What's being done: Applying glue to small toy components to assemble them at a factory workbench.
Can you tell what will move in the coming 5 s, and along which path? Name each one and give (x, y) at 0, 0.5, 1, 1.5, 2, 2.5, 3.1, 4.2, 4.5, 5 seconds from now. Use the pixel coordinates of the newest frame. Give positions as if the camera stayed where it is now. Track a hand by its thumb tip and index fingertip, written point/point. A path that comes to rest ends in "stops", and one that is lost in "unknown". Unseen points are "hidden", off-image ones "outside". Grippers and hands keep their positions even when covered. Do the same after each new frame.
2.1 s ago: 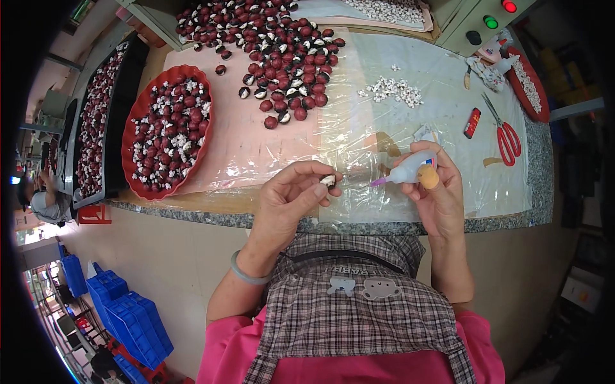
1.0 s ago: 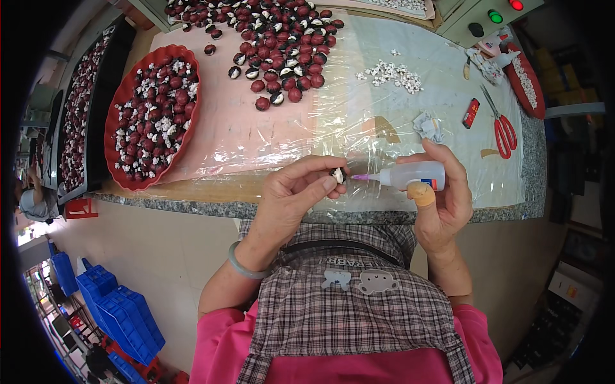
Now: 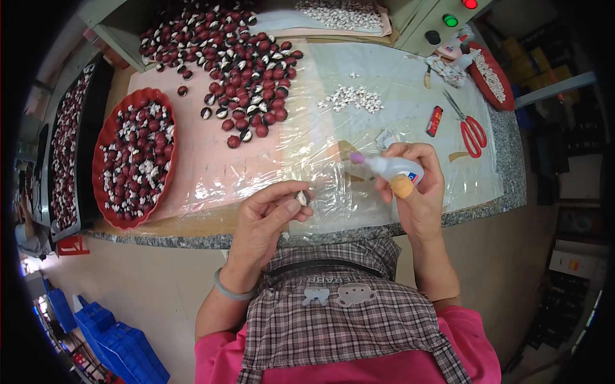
glue bottle with purple nozzle: (394, 169) (411, 116) (395, 118) (392, 126) (389, 137) (362, 180) (352, 194) (366, 173) (376, 174) (371, 185)
red, black and white toy ball: (303, 198) (306, 191) (307, 191) (306, 190) (312, 186) (315, 189) (315, 193) (283, 193) (273, 193) (274, 194)
red, black and white toy ball: (234, 141) (234, 141) (234, 141) (234, 141) (234, 141) (234, 141) (234, 141) (281, 177) (298, 187) (301, 189)
tiny white toy part: hidden hidden hidden hidden (363, 151) (326, 186) (319, 192) hidden hidden hidden
crumpled white tissue: (386, 140) (386, 140) (396, 149) (385, 149) stops
left hand: (295, 203)/(304, 185) (299, 196)/(308, 177) (299, 196)/(308, 177) (299, 195)/(308, 176) (308, 193)/(313, 170) (313, 197)/(316, 175) (314, 200)/(317, 180) (270, 179)/(282, 159) (290, 186)/(298, 172) (292, 190)/(300, 175)
right hand: (397, 177)/(403, 152) (397, 121)/(404, 109) (385, 126)/(388, 117) (391, 132)/(386, 118) (366, 155)/(365, 143) (335, 189)/(332, 181) (330, 198)/(331, 190) (356, 181)/(356, 156) (365, 184)/(377, 148) (366, 191)/(373, 149)

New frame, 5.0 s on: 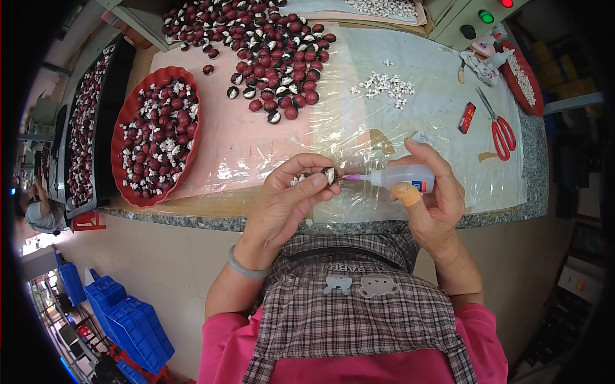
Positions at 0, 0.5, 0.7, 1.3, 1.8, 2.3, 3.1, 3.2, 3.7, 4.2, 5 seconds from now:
glue bottle with purple nozzle: (403, 179) (398, 181) (405, 178) (388, 100) (364, 88) (373, 136) (382, 129) (386, 137) (385, 170) (380, 178) (376, 187)
red, black and white toy ball: (301, 180) (302, 179) (299, 182) (292, 177) (288, 178) hidden hidden hidden (302, 189) (307, 195) hidden
red, black and white toy ball: (329, 176) (331, 177) (330, 178) (315, 173) (314, 171) (313, 164) (309, 166) (314, 169) (333, 177) (334, 179) (331, 186)
tiny white toy part: hidden hidden hidden hidden hidden hidden hidden (356, 144) (345, 179) (339, 178) (335, 185)
left hand: (319, 176)/(328, 162) (322, 177)/(331, 162) (321, 178)/(331, 164) (307, 177)/(317, 157) (306, 175)/(318, 156) (304, 168)/(318, 150) (299, 168)/(310, 145) (305, 172)/(316, 152) (327, 179)/(340, 164) (334, 185)/(341, 168) (332, 190)/(335, 174)
right hand: (397, 184)/(407, 140) (389, 187)/(404, 143) (392, 186)/(407, 146) (375, 105)/(381, 91) (358, 95)/(366, 90) (371, 143)/(365, 127) (362, 140)/(365, 127) (360, 149)/(361, 142) (355, 180)/(349, 173) (349, 184)/(349, 177) (343, 190)/(349, 187)

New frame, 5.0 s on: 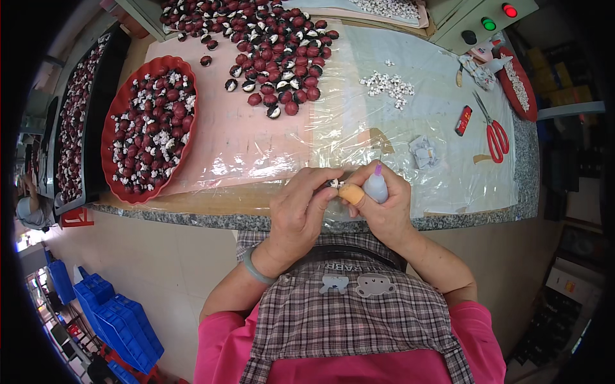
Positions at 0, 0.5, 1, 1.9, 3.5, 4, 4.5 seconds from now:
glue bottle with purple nozzle: (376, 186) (377, 178) (446, 153) (426, 179) (418, 174) (415, 182) (415, 186)
red, black and white toy ball: (332, 184) (185, 137) hidden hidden hidden hidden hidden
red, black and white toy ball: (274, 112) (274, 112) (274, 112) (274, 112) (346, 176) stops
tiny white toy part: (335, 183) (193, 133) hidden hidden hidden hidden hidden
left hand: (332, 189)/(336, 172) (185, 142)/(186, 126) (131, 128)/(131, 111) (137, 124)/(134, 108) (336, 183)/(342, 163) (341, 186)/(345, 167) (342, 186)/(349, 166)
right hand: (343, 189)/(349, 186) (359, 179)/(360, 161) (432, 154)/(437, 142) (412, 177)/(412, 164) (411, 179)/(421, 143) (412, 185)/(424, 143) (403, 193)/(427, 152)

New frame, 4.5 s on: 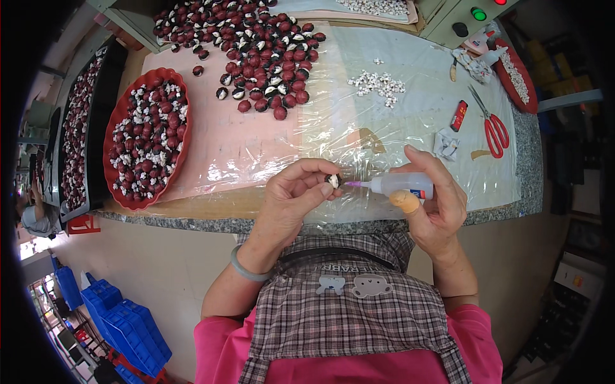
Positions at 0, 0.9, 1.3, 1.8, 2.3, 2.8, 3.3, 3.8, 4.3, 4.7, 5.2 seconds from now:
glue bottle with purple nozzle: (401, 185) (395, 108) (416, 128) (387, 175) (374, 187) (395, 178) (396, 179) (405, 168) (413, 170) (406, 177) (408, 177)
red, black and white toy ball: (333, 180) (329, 181) (329, 176) (339, 182) (334, 184) (298, 158) (263, 134) hidden hidden hidden hidden
red, black and white toy ball: (280, 113) (280, 113) (280, 113) (280, 113) (280, 113) (278, 115) (288, 125) (330, 167) (337, 173) stops
tiny white toy part: hidden hidden (381, 138) (348, 181) (338, 182) hidden hidden hidden hidden hidden hidden
left hand: (330, 188)/(336, 168) (323, 188)/(329, 166) (325, 184)/(335, 163) (336, 192)/(342, 170) (333, 191)/(340, 170) (277, 137)/(272, 117) (288, 125)/(283, 113) (323, 171)/(335, 152) (330, 177)/(340, 158) stops
right hand: (389, 193)/(411, 149) (395, 113)/(392, 98) (386, 141)/(388, 136) (356, 183)/(354, 178) (346, 189)/(349, 185) (365, 186)/(362, 166) (374, 186)/(378, 157) (392, 175)/(393, 149) (404, 177)/(417, 131) (402, 182)/(412, 134) (394, 185)/(410, 140)

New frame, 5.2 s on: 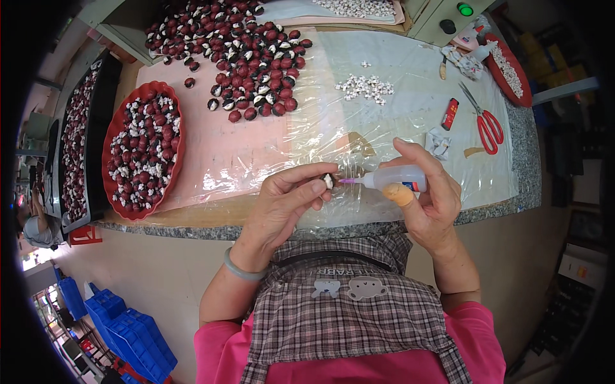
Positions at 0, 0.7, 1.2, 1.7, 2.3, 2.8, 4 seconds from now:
glue bottle with purple nozzle: (396, 180) (404, 101) (396, 122) (373, 172) (381, 193) (378, 196) (389, 174)
red, black and white toy ball: (328, 180) (317, 174) (318, 174) (329, 179) (335, 187) (333, 190) (153, 149)
tiny white toy part: hidden hidden (365, 131) (338, 177) (341, 184) (338, 189) (162, 145)
left hand: (321, 185)/(332, 166) (312, 180)/(322, 160) (313, 177)/(327, 163) (325, 188)/(335, 170) (331, 193)/(341, 169) (333, 196)/(341, 174) (155, 154)/(156, 136)
right hand: (383, 188)/(397, 142) (392, 106)/(397, 92) (374, 133)/(372, 129) (346, 181)/(347, 175) (348, 188)/(354, 183) (344, 194)/(350, 190) (359, 181)/(361, 173)

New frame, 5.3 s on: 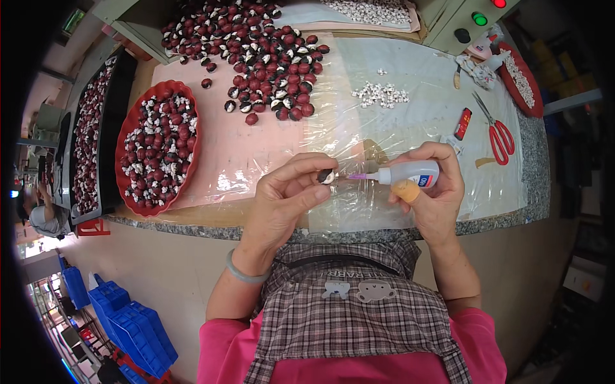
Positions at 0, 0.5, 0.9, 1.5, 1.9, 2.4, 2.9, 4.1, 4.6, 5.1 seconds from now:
glue bottle with purple nozzle: (408, 174) (408, 178) (403, 184) (398, 186) (437, 140) (426, 97) (427, 112) (381, 194) (394, 187) (399, 171)
red, black and white toy ball: (326, 177) (330, 178) (331, 179) (334, 181) (326, 179) (327, 179) (329, 175) (340, 189) (323, 176) (303, 160)
red, black and white toy ball: (296, 113) (296, 113) (296, 113) (296, 113) (296, 113) (296, 113) (296, 113) (296, 113) (294, 113) (314, 146)
tiny white toy part: hidden hidden hidden hidden hidden hidden (404, 113) (344, 188) (324, 176) (300, 163)
left hand: (328, 188)/(330, 159) (327, 183)/(330, 164) (324, 184)/(331, 165) (329, 185)/(336, 167) (321, 183)/(327, 167) (322, 183)/(327, 166) (326, 179)/(329, 158) (338, 195)/(346, 177) (286, 124)/(294, 112) (305, 140)/(321, 133)
right hand: (396, 186)/(410, 154) (398, 186)/(412, 143) (400, 189)/(411, 144) (383, 197)/(400, 152) (426, 148)/(437, 121) (414, 102)/(418, 94) (410, 119)/(413, 115) (355, 193)/(355, 187) (364, 192)/(367, 176) (384, 181)/(389, 156)

